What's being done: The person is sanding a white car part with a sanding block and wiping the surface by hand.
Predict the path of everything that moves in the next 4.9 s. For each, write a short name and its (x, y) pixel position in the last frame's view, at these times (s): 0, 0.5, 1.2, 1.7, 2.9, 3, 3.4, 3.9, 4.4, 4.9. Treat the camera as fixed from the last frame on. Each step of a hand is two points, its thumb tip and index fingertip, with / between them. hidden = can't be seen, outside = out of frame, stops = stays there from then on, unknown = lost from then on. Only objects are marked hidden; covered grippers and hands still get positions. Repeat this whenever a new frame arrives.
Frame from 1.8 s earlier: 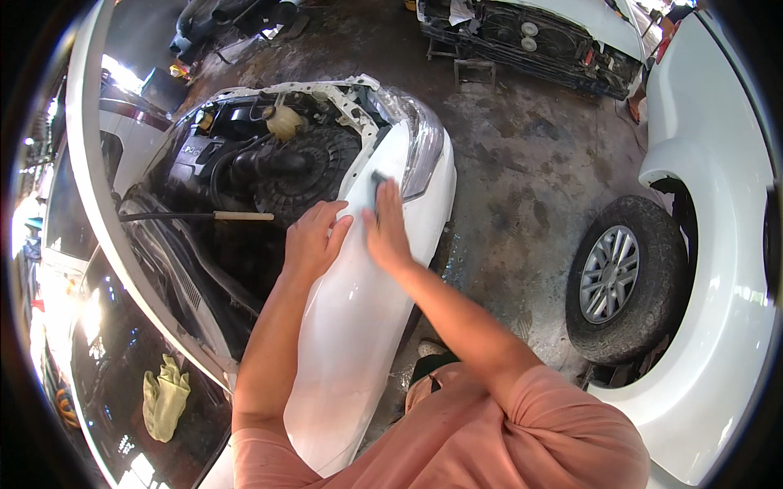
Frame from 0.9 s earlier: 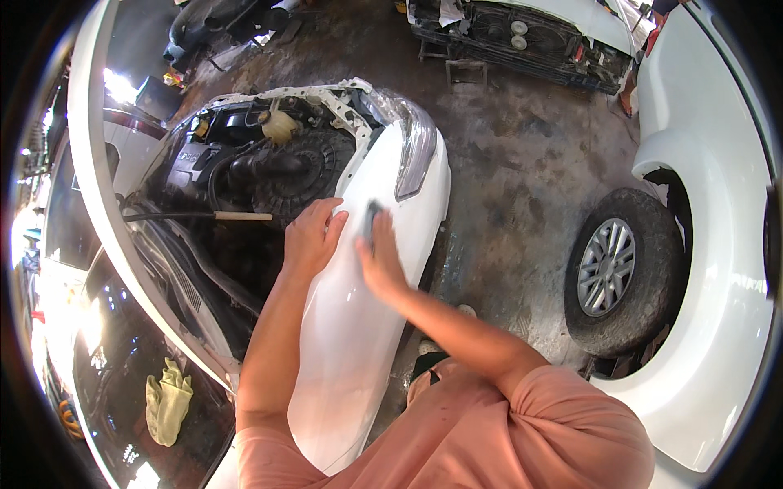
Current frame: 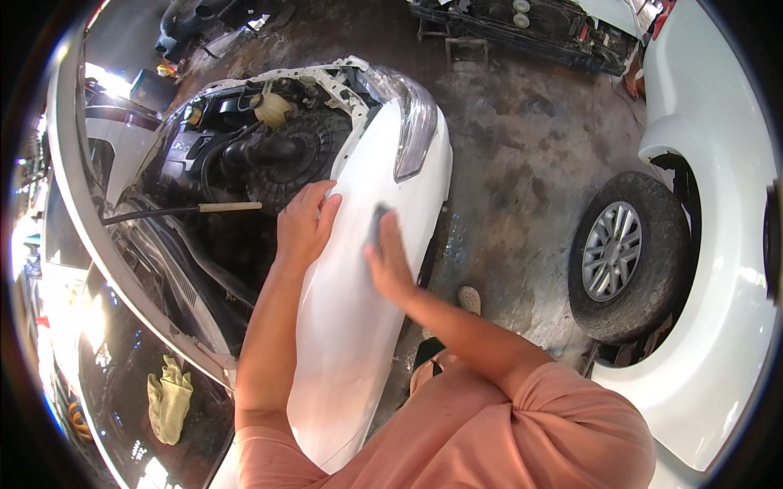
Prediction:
dark grey sanding block: (378, 221) (375, 227) (399, 200) (407, 190) (403, 194) (373, 237) (368, 233) (376, 202) (379, 164) (372, 171)
right hand: (366, 247)/(389, 216) (366, 231)/(387, 208) (396, 203)/(403, 188) (404, 192)/(412, 181) (390, 203)/(408, 188) (363, 248)/(384, 219) (355, 246)/(379, 215) (364, 210)/(384, 186) (376, 171)/(380, 155) (366, 197)/(379, 171)

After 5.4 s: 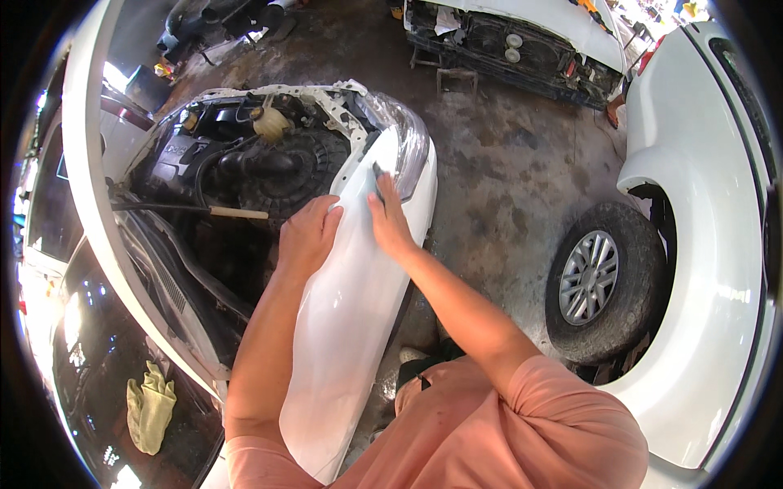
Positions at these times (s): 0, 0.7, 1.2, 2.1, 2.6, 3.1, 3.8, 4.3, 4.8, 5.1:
dark grey sanding block: (378, 180) (386, 131) (404, 136) (388, 150) (388, 170) (395, 165) (389, 168) (392, 142) (378, 140) (384, 131)
left hand: (337, 210)/(335, 200) (341, 212)/(338, 202) (339, 215)/(337, 204) (335, 220)/(336, 211) (333, 225)/(334, 213) (335, 226)/(335, 213) (331, 228)/(331, 214) (333, 226)/(333, 212) stops
right hand: (372, 196)/(382, 179) (383, 145)/(391, 131) (404, 130)/(399, 130) (382, 166)/(394, 150) (386, 180)/(391, 168) (392, 175)/(395, 160) (386, 179)/(390, 165) (388, 146)/(390, 137) (375, 145)/(386, 134) (378, 139)/(390, 127)

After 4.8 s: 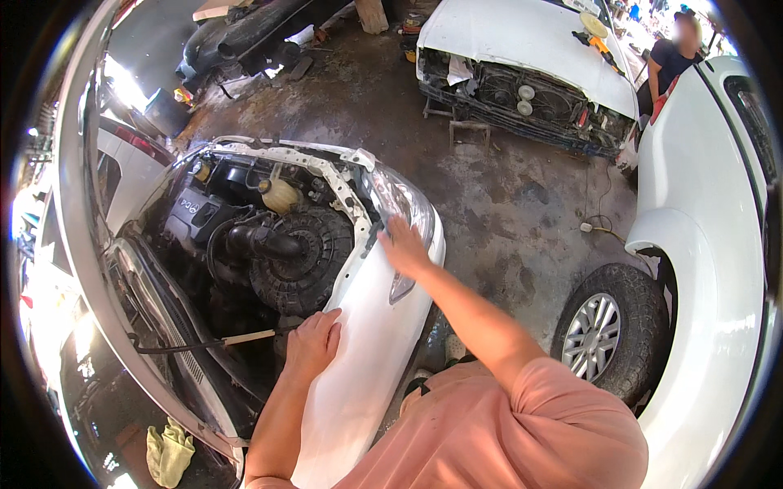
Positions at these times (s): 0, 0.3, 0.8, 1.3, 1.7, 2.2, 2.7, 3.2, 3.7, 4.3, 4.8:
dark grey sanding block: (383, 227) (389, 219) (371, 238) (386, 227) (390, 220) (362, 265) (374, 248) (391, 229) (390, 239) (392, 224) (392, 233)
right hand: (380, 235)/(392, 219) (383, 230)/(396, 212) (369, 258)/(379, 236) (384, 241)/(393, 223) (388, 233)/(397, 214) (367, 294)/(368, 263) (371, 270)/(380, 241) (384, 244)/(395, 226) (387, 244)/(394, 226) (390, 234)/(396, 214) (386, 242)/(393, 223)

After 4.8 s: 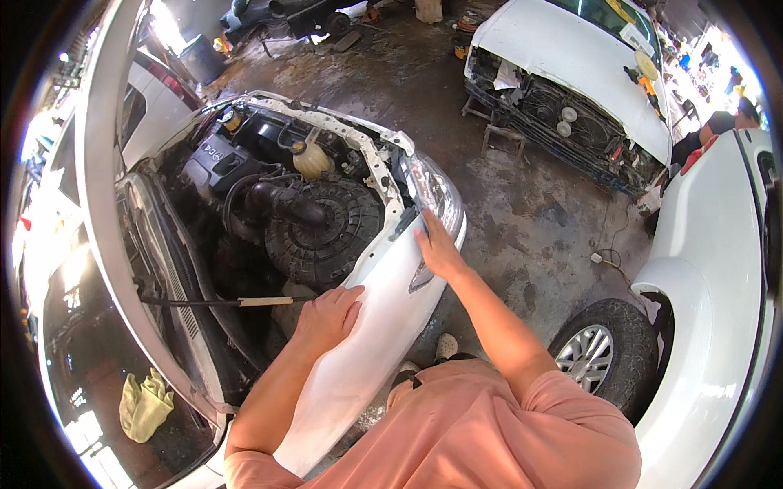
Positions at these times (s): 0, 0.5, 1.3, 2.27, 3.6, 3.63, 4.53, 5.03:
dark grey sanding block: (423, 221) (424, 210) (422, 222) (427, 213) (434, 229) (430, 236) (399, 238) (423, 215)
right hand: (417, 229)/(426, 212) (420, 217)/(428, 203) (419, 236)/(426, 216) (419, 228)/(418, 218) (434, 246)/(426, 240) (429, 251)/(425, 242) (395, 253)/(408, 228) (409, 229)/(423, 207)

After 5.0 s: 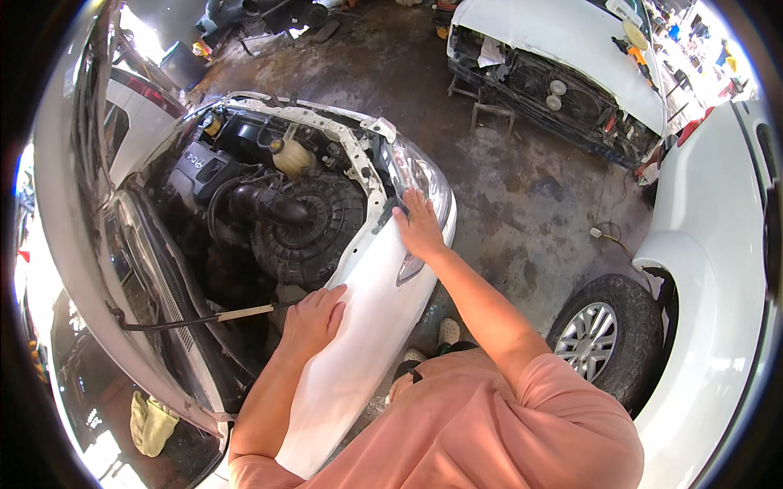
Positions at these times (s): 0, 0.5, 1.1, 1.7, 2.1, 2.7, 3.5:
dark grey sanding block: (403, 205) (381, 228) (403, 206) (395, 237) (395, 232) (403, 207) (407, 199)
right hand: (389, 222)/(403, 197) (379, 244)/(392, 217) (393, 229)/(407, 206) (389, 254)/(404, 232) (390, 247)/(404, 225) (398, 220)/(408, 202) (402, 208)/(409, 193)

